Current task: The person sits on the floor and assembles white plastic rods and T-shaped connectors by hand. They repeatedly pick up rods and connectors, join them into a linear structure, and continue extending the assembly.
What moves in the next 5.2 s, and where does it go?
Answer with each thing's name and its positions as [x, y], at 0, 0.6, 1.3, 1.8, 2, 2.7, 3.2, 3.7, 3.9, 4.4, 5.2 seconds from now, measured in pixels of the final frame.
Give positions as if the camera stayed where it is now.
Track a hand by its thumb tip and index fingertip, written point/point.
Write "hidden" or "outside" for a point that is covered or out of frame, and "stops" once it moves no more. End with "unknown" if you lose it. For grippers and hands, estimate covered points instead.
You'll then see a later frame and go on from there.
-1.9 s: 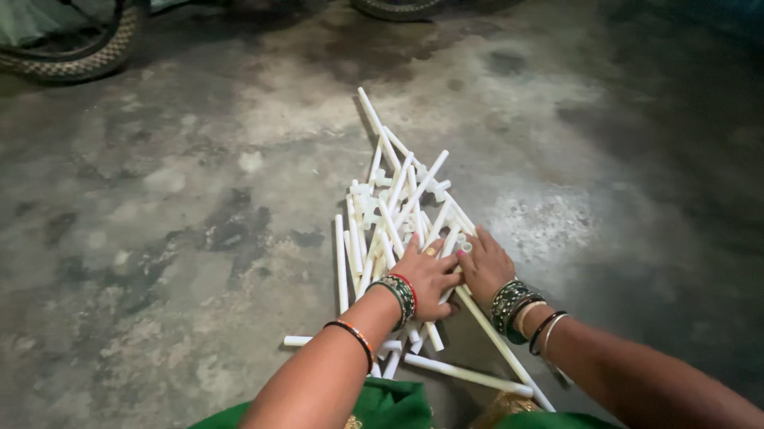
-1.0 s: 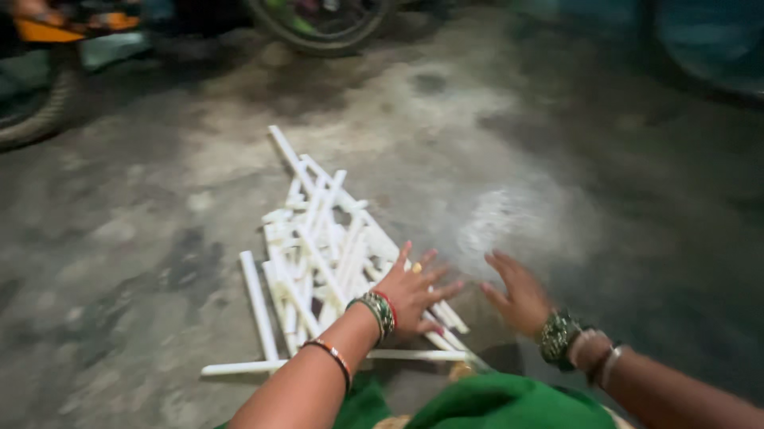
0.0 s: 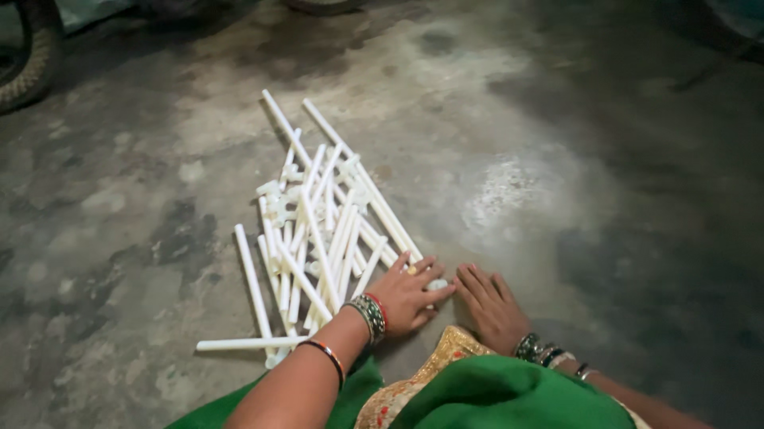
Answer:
white plastic T-connector: [437, 286] [415, 271] [389, 253] stops
left hand: [432, 314]/[455, 285] [429, 329]/[453, 287] [465, 336]/[482, 321] [387, 285]/[397, 262] [352, 296]/[361, 258] [321, 311]/[299, 256] [294, 371]/[284, 281] [295, 334]/[262, 274] [288, 318]/[279, 276] [288, 300]/[283, 274] [263, 267]/[266, 243]
right hand: [458, 328]/[457, 277] [467, 350]/[449, 325] [475, 274]/[468, 244] [404, 254]/[406, 235] [379, 240]/[395, 238] [360, 271]/[379, 231] [343, 362]/[321, 282] [347, 342]/[333, 292] [346, 334]/[333, 310] [327, 334]/[311, 313] [321, 294]/[320, 279]

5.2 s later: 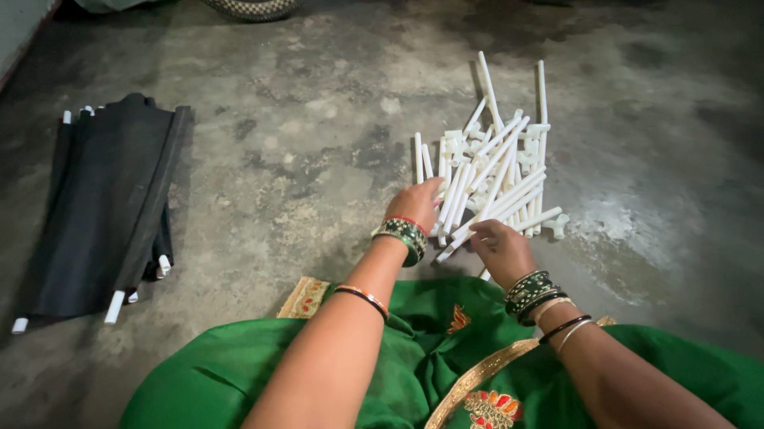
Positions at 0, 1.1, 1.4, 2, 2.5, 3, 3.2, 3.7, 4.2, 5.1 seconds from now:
white plastic rod: [495, 188] [494, 196] [545, 196] [560, 199] [560, 205] [566, 203] [569, 204] [564, 205] [564, 204] [560, 182]
white plastic T-connector: hidden [431, 219] [458, 205] [471, 199] [473, 199] [482, 196] [481, 198] [481, 196] [476, 197] [471, 191]
left hand: [432, 200]/[440, 181] [432, 224]/[426, 212] [458, 207]/[451, 198] [477, 203]/[485, 194] [474, 204]/[486, 188] [474, 201]/[476, 203] [478, 207]/[476, 194] [479, 208]/[477, 195] [483, 206]/[474, 191] [474, 194]/[484, 193]
right hand: [474, 240]/[474, 228] [494, 223]/[494, 213] [526, 204]/[529, 197] [539, 201]/[537, 199] [544, 205]/[542, 203] [553, 198]/[543, 199] [554, 199]/[547, 201] [549, 204]/[544, 202] [545, 201]/[539, 203] [533, 191]/[532, 207]

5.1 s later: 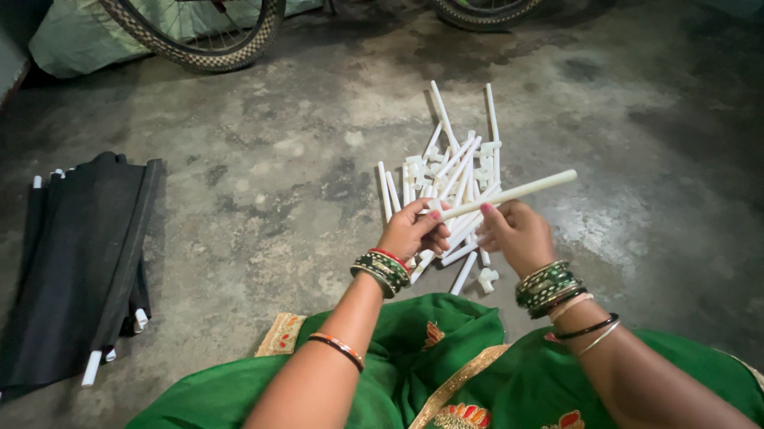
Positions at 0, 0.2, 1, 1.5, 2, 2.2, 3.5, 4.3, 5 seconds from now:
white plastic rod: [509, 194] [500, 200] [505, 225] [515, 246] [514, 225] [521, 236] [503, 230] [504, 237] [503, 220]
white plastic T-connector: [434, 210] [430, 214] [436, 220] [459, 231] [443, 219] [452, 224] [432, 219] [438, 224] [435, 213]
left hand: [435, 213]/[444, 211] [431, 216]/[441, 215] [438, 223]/[448, 223] [456, 238]/[462, 224] [442, 220]/[455, 221] [449, 228]/[458, 224] [434, 218]/[441, 221] [440, 225]/[450, 224] [437, 216]/[443, 215]
right hand: [484, 205]/[487, 220] [480, 218]/[486, 196] [472, 235]/[473, 214] [492, 249]/[487, 236] [475, 230]/[475, 222] [483, 237]/[483, 229] [468, 234]/[470, 225] [466, 238]/[468, 230] [471, 232]/[478, 221]

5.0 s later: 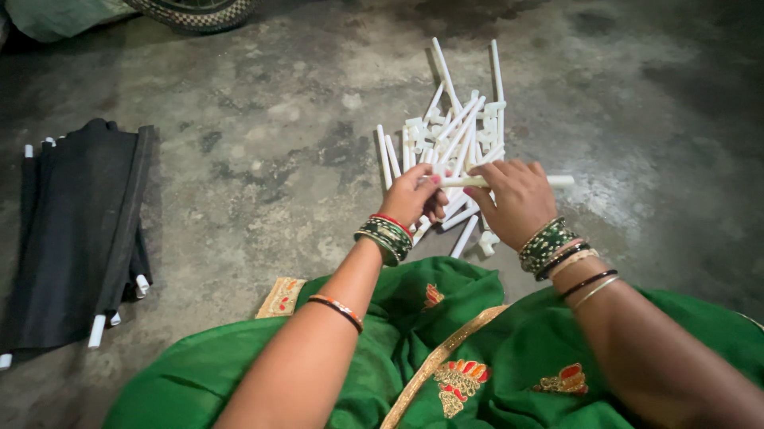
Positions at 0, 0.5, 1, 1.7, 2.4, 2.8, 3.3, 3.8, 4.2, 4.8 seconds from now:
white plastic rod: [506, 181] [507, 198] [505, 191] [498, 227] [502, 218] [494, 223] [494, 223] [487, 204] [489, 209] [386, 184]
white plastic T-connector: [436, 176] [448, 181] [433, 187] [440, 206] [441, 214] [444, 216] [436, 209] [431, 191] [431, 190] [341, 200]
left hand: [438, 178]/[444, 178] [446, 188]/[453, 177] [442, 171]/[440, 164] [447, 195]/[441, 196] [440, 185]/[441, 214] [443, 190]/[443, 209] [432, 174]/[447, 207] [428, 185]/[437, 186] [437, 192]/[441, 189] [335, 199]/[341, 201]
right hand: [472, 193]/[480, 182] [483, 195]/[494, 203] [461, 195]/[475, 188] [465, 215]/[474, 229] [462, 216]/[471, 215] [460, 216]/[469, 223] [463, 217]/[472, 221] [467, 200]/[484, 211] [470, 200]/[477, 220] [483, 206]/[488, 206]

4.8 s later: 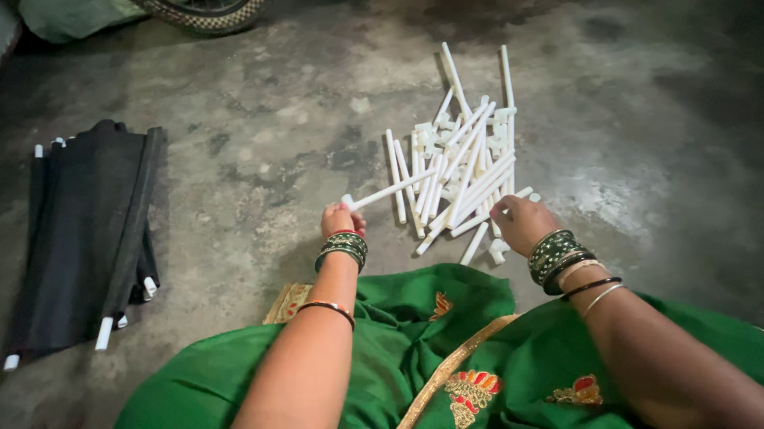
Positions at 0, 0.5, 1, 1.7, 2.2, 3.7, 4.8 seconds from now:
white plastic rod: [394, 188] [417, 198] [419, 195] [425, 194] [426, 193] [434, 171] [455, 196]
white plastic T-connector: [349, 204] [369, 203] [369, 199] [375, 193] [372, 194] [385, 197] [399, 197]
white plastic T-connector: [498, 250] [498, 250] hidden hidden [491, 210] [523, 194] [510, 189]
left hand: [343, 202]/[349, 204] [362, 200]/[365, 203] [362, 199]/[365, 200] [365, 187]/[370, 191] [359, 188]/[368, 189] [383, 175]/[390, 188] [403, 186]/[405, 195]
right hand: [494, 212]/[498, 212] [487, 232]/[482, 224] [496, 257]/[504, 244] [481, 260]/[484, 247] [501, 207]/[492, 203] [522, 187]/[516, 189] [514, 195]/[506, 185]

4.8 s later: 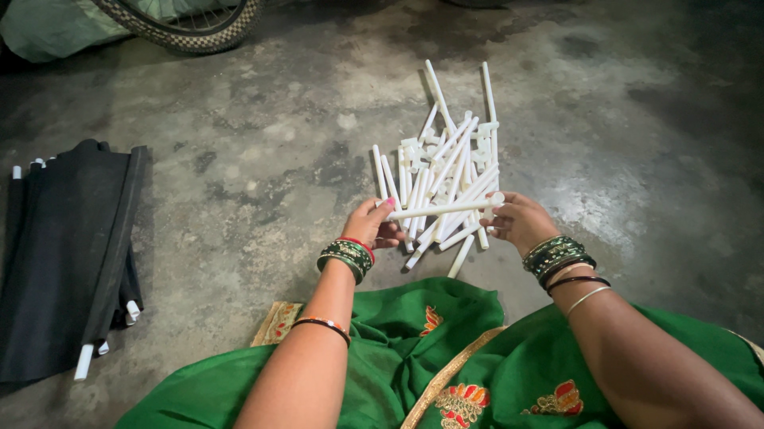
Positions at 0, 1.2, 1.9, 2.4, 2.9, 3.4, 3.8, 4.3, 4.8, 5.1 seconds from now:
white plastic rod: [442, 210] [447, 214] [450, 221] [457, 214] [468, 218] [474, 223] [472, 220] [475, 220] [464, 211] [468, 210]
white plastic T-connector: [387, 212] [395, 217] [409, 232] [417, 228] [429, 232] hidden hidden hidden [423, 221] hidden
white plastic T-connector: [494, 203] [511, 202] [496, 206] [520, 208] [520, 204] [516, 207] [516, 199] [519, 197] [511, 189] [515, 197]
left hand: [390, 201]/[392, 210] [369, 180]/[405, 204] [417, 235]/[418, 236] [422, 233]/[429, 228] [435, 238]/[439, 233] [442, 240]/[446, 232] [441, 238]/[443, 228] [450, 234]/[446, 226] [430, 227]/[431, 217] [436, 224]/[436, 213]
right hand: [499, 208]/[491, 198] [500, 206]/[495, 203] [490, 207]/[481, 203] [525, 183]/[513, 196] [530, 189]/[522, 199] [524, 191]/[521, 193] [511, 195]/[513, 189] [510, 195]/[510, 194] [500, 188]/[492, 177] [510, 193]/[502, 201]

